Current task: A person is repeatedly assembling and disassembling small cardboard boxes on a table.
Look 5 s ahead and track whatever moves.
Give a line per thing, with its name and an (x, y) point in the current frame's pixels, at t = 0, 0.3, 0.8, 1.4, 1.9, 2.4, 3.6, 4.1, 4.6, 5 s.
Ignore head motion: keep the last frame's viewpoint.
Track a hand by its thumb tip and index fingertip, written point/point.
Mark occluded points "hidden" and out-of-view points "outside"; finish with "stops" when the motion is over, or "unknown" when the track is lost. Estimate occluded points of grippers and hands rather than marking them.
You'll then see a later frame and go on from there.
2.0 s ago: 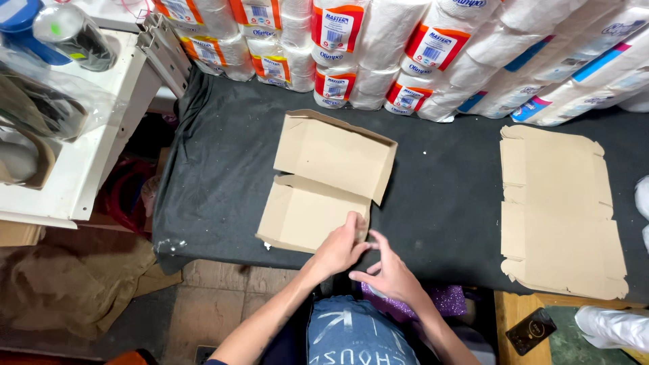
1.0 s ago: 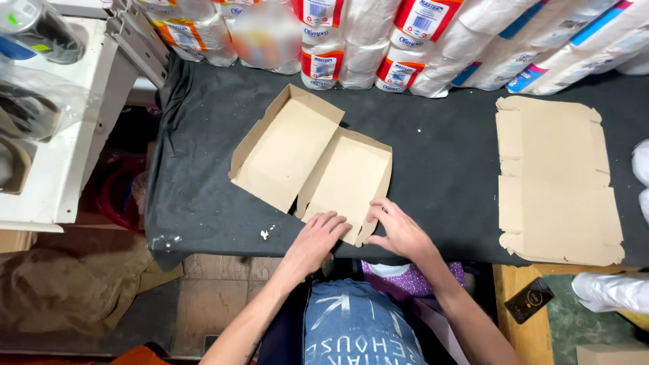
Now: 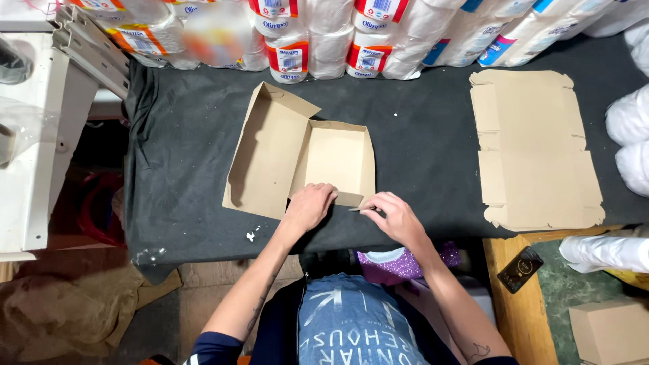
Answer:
brown cardboard clamshell box: (301, 154) (301, 156) (299, 157) (295, 156) (294, 159) (301, 155) (311, 177) (300, 174) (298, 169) (296, 168)
left hand: (336, 192)/(328, 198) (339, 197)/(339, 201) (341, 198)/(342, 200) (303, 215)/(304, 201) (298, 214)/(298, 213) (307, 203)/(311, 203) (266, 257)/(277, 221) (268, 240)/(262, 239) (265, 240)/(264, 240) (265, 229)/(264, 227)
right hand: (362, 213)/(366, 212) (364, 203)/(366, 202) (357, 203)/(356, 200) (350, 203)/(351, 202) (323, 196)/(325, 201) (328, 207)/(319, 187) (337, 210)/(324, 210) (300, 238)/(293, 232) (295, 220)/(287, 218) (294, 217)/(286, 214)

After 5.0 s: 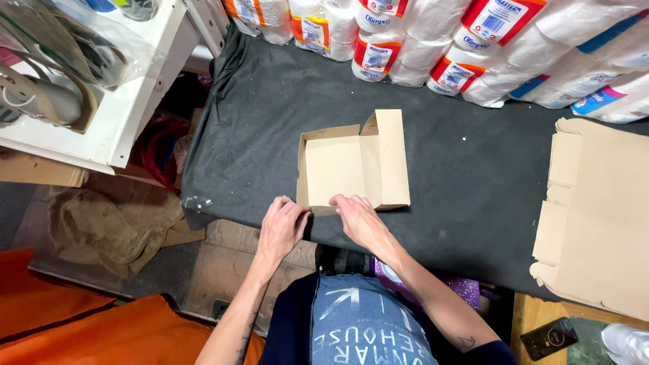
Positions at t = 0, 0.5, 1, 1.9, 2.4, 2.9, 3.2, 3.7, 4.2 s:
brown cardboard clamshell box: (354, 165) (355, 164) (358, 167) (354, 169) (355, 167) (351, 167) (380, 169) (444, 221) (513, 336)
left hand: (308, 213)/(307, 212) (320, 213)/(320, 214) (321, 202)/(302, 190) (333, 193)/(314, 167) (328, 184)/(315, 163) (340, 196)/(312, 168) (351, 183)/(340, 159) (394, 222)/(405, 187) (419, 257)/(447, 240)
right hand: (339, 212)/(332, 206) (340, 213)/(333, 208) (385, 186)/(412, 158) (342, 212)/(351, 176) (340, 212)/(342, 181) (355, 212)/(359, 180) (415, 207)/(432, 177) (503, 243)/(483, 220) outside

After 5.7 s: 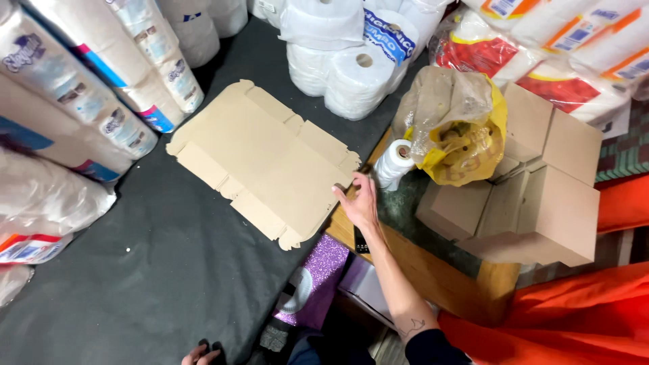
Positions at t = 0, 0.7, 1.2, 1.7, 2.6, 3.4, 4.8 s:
die-cut cardboard box blank: (264, 162) (264, 162) (261, 161) (262, 158) (154, 223) outside (116, 353)
left hand: (213, 358)/(219, 350) outside/(221, 349) (289, 259)/(287, 234) (310, 232)/(291, 209) outside outside outside
right hand: (339, 186)/(354, 178) (329, 187)/(348, 167) (324, 204)/(338, 201) (324, 205)/(340, 193) (277, 219)/(267, 200) outside outside

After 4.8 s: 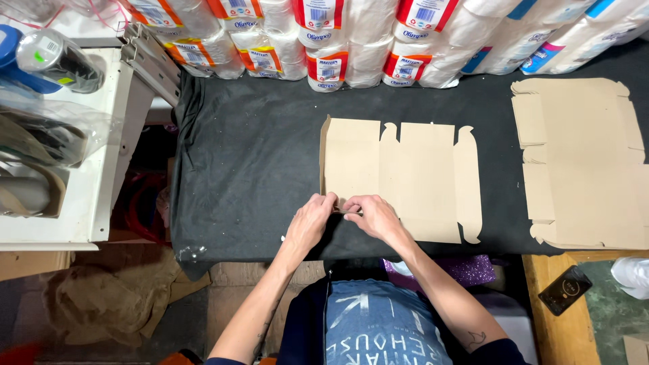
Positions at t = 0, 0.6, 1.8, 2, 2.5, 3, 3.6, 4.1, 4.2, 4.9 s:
die-cut cardboard box blank: (399, 179) (365, 192) (353, 169) (341, 164) (325, 164) stops
left hand: (325, 214)/(331, 209) (286, 213)/(297, 201) (370, 245)/(370, 236) (375, 248)/(376, 222) (372, 200)/(366, 204) (371, 189)/(369, 198) (378, 196)/(376, 209) (379, 200)/(376, 204) (379, 202)/(376, 205) (326, 237)/(330, 203)
right hand: (347, 217)/(345, 213) (351, 249)/(343, 257) (417, 250)/(419, 237) (413, 235)/(419, 226) (407, 213)/(405, 197) (409, 218)/(410, 216) (401, 205)/(402, 199) (391, 209)/(389, 196) (390, 210)/(388, 196) (405, 208)/(404, 206)

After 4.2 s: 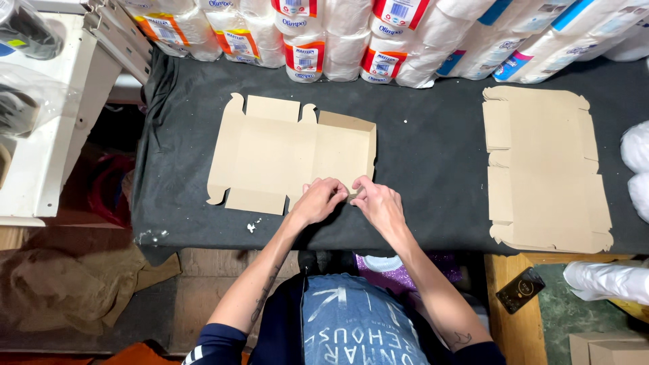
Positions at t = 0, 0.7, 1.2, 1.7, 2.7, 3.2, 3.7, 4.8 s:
left hand: (346, 194)/(343, 197) (292, 227)/(299, 193) (280, 202)/(283, 200) (280, 193)/(280, 203) (240, 225)/(246, 199) (234, 212)/(238, 210) (251, 210)/(248, 202) (246, 211)/(237, 202)
right hand: (356, 204)/(355, 189) (371, 202)/(371, 200) (319, 211)/(315, 203) (296, 200)/(304, 201) (274, 214)/(260, 203) (258, 202)/(252, 201) (261, 207)/(251, 197) (262, 209)/(249, 193)

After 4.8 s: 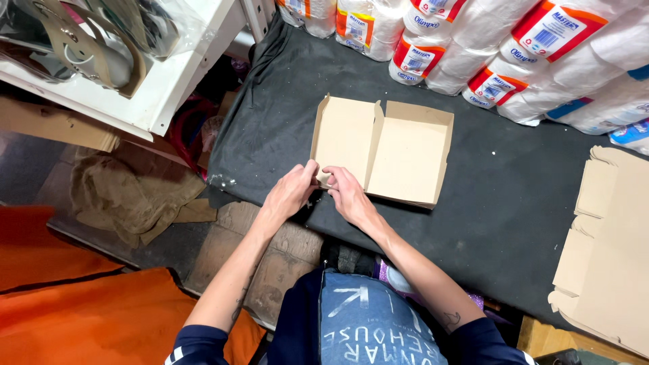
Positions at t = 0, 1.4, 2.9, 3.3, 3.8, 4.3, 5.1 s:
die-cut cardboard box blank: (380, 152) (344, 153) (339, 167) (339, 175) stops
left hand: (317, 188)/(313, 178) (378, 220)/(377, 215) (373, 211)/(364, 203) (356, 218)/(361, 202) (354, 240)/(353, 223) (385, 213)/(378, 215) (386, 215)/(385, 219)
right hand: (330, 192)/(324, 173) (397, 226)/(381, 200) (385, 218)/(399, 213) (385, 214)/(397, 221) (388, 214)/(395, 217) (401, 219)/(407, 215) (396, 221)/(397, 206)

